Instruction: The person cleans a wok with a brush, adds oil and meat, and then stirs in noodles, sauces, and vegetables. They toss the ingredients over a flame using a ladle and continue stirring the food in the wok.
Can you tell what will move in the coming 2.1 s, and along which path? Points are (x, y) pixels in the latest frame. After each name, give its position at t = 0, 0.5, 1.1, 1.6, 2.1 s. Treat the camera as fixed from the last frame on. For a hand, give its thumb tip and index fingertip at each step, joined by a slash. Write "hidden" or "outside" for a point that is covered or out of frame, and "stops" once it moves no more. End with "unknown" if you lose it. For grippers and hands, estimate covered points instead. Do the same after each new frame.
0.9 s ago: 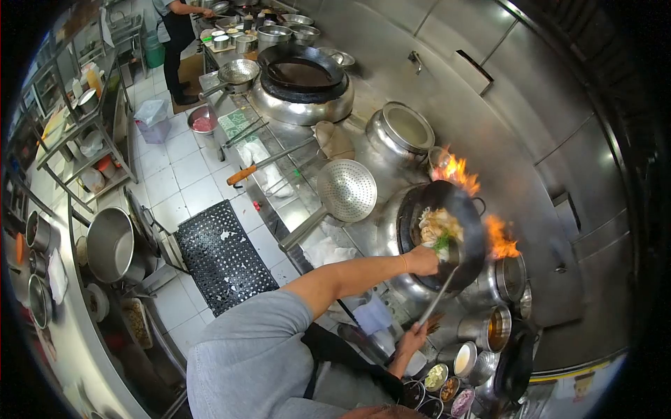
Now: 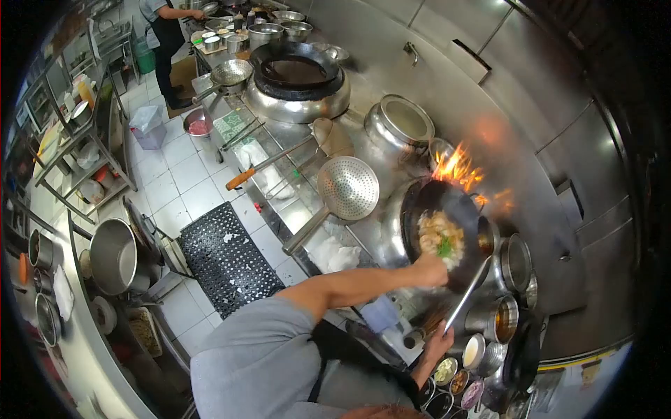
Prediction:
long-handled metal ladle: (470, 290) (464, 292) (459, 301) (463, 308) (464, 293)
left hand: (439, 283)/(431, 282) (446, 268)/(437, 267) (447, 269)/(441, 265) (451, 277)/(443, 276) (447, 268)/(437, 266)
right hand: (441, 325)/(438, 325) (450, 343)/(456, 340) (452, 352)/(464, 336) (455, 356)/(467, 340) (455, 345)/(467, 331)

